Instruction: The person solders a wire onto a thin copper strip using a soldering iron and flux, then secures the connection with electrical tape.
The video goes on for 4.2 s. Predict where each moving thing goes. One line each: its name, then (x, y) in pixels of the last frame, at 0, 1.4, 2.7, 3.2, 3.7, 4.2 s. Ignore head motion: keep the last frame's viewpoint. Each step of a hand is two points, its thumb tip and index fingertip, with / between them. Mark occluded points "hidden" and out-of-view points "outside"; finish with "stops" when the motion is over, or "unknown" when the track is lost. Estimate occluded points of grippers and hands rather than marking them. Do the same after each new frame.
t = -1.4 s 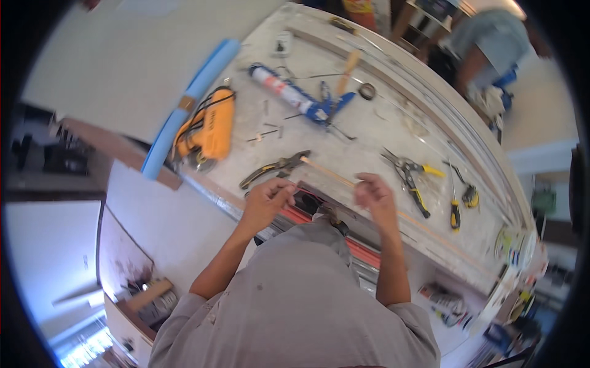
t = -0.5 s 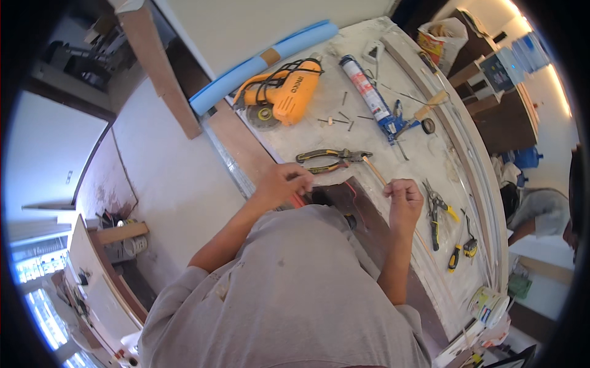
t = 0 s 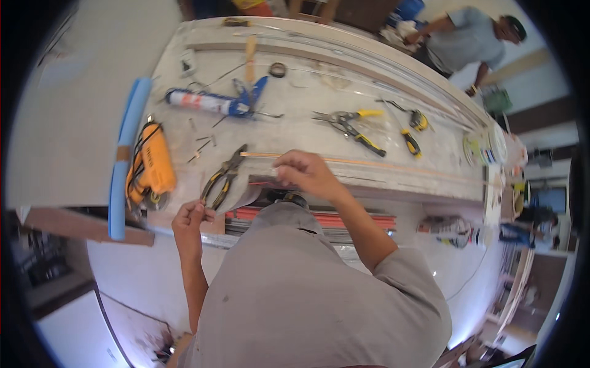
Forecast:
yellow and black tin snips: (349, 126) (351, 99) (354, 99) (351, 117) (342, 115) (342, 115)
short thin red wire: (221, 212) (244, 201) hidden (290, 128) (301, 148) (285, 152)
left hand: (199, 203)/(203, 199) (231, 196)/(232, 196) (351, 97)/(338, 94) (299, 141)/(298, 136) (283, 156)/(287, 149) (262, 155)/(265, 155)
right hand: (279, 168)/(277, 166) (364, 120)/(369, 111) (351, 136)/(356, 122) (355, 141)/(356, 127) (408, 114)/(413, 106) (311, 147)/(301, 126)

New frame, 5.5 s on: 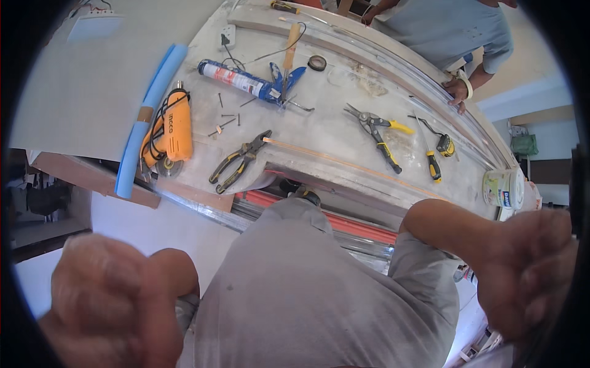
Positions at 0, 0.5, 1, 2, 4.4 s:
black-framed eyeglasses: hidden (244, 161) (221, 153) (235, 209) hidden
left hand: (80, 352)/(114, 336) (203, 162)/(200, 159) (179, 159)/(175, 159) (172, 220)/(167, 214) (184, 220)/(185, 210)
right hand: (522, 339)/(527, 334) (373, 142)/(377, 123) (371, 105)/(369, 94) (365, 169)/(349, 148) (321, 138)/(318, 125)

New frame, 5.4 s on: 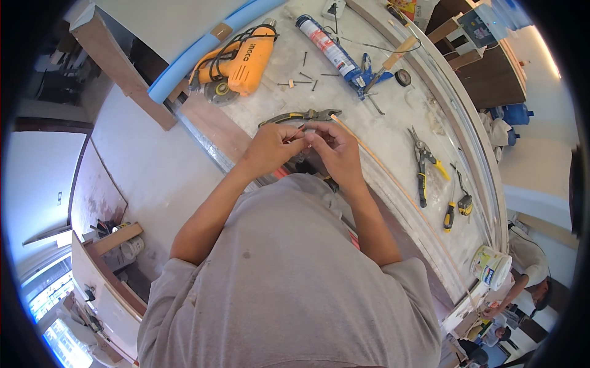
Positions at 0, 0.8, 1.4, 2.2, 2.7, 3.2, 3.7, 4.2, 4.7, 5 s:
wooden-handled soldering iron: (388, 64) (391, 64) (410, 65) (363, 78) (363, 81) (361, 81) (374, 77) (368, 76) (358, 73) (358, 74)
short thin red wire: (308, 132) (305, 114) (316, 104) (329, 114) (330, 115) (327, 115) (319, 108) (324, 114) (327, 117) (327, 118)
left hand: (307, 139)/(304, 143) (296, 113)/(295, 111) (311, 107)/(316, 103) (320, 114)/(324, 111) (321, 115)/(325, 114) (319, 116)/(325, 111) (306, 109)/(313, 104) (308, 115)/(321, 105) (316, 115)/(324, 109) (317, 116)/(325, 111)
right hand: (311, 133)/(310, 126) (390, 70)/(392, 73) (419, 53)/(407, 54) (373, 70)/(368, 69) (371, 73)/(369, 72) (370, 75)/(366, 72) (388, 72)/(380, 68) (384, 66)/(375, 62) (366, 64)/(362, 58) (364, 66)/(361, 59)

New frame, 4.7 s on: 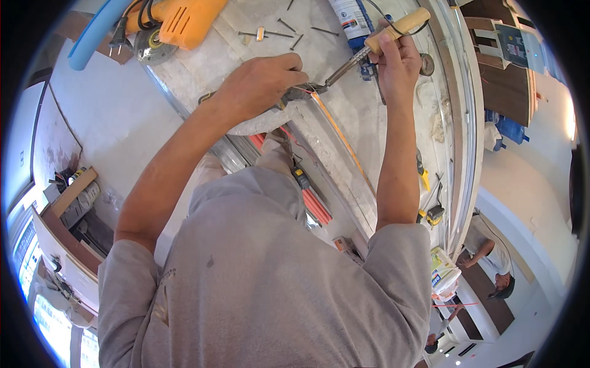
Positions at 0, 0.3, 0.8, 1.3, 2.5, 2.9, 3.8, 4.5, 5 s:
wooden-handled soldering iron: (372, 46) (371, 47) (367, 46) (368, 47) (399, 83) (388, 108) (384, 112) (402, 84) (331, 19)
short thin red wire: (304, 88) (304, 91) (303, 94) (306, 93) hidden hidden hidden (239, 70) outside
left hand: (288, 83)/(302, 77) (289, 85)/(302, 79) (286, 88)/(302, 79) (285, 91)/(303, 80) (210, 99)/(224, 81) (235, 88)/(250, 74) (256, 96)/(271, 78) (227, 76)/(230, 64) (314, 10)/outside
right hand: (386, 33)/(382, 21) (382, 34)/(379, 22) (381, 33)/(379, 20) (380, 35)/(378, 22) (427, 79)/(416, 62) (416, 108)/(405, 90) (411, 112)/(400, 98) (427, 99)/(413, 85) outside/(351, 5)

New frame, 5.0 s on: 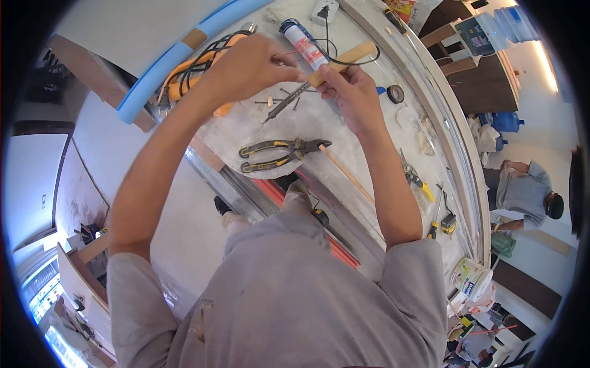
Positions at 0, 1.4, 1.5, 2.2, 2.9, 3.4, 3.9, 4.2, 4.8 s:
wooden-handled soldering iron: (313, 81) (326, 80) (332, 82) (380, 101) (358, 90) (350, 95) stops
short thin red wire: (291, 52) (339, 61) (343, 62) (266, 95) (291, 130) (302, 136) (303, 140) stops
long thin copper strip: (363, 190) (346, 176) (361, 191) stops
left hand: (301, 79)/(284, 68) (336, 77)/(314, 69) (341, 81)/(317, 72) (267, 98)/(262, 101) (287, 130)/(291, 125) (295, 133)/(297, 130) stops
right hand: (327, 63)/(324, 67) (343, 163)/(348, 149) (351, 141)/(356, 128) (405, 82)/(389, 93) (375, 66)/(360, 75) (364, 73)/(352, 80) (363, 78)/(352, 83) stops

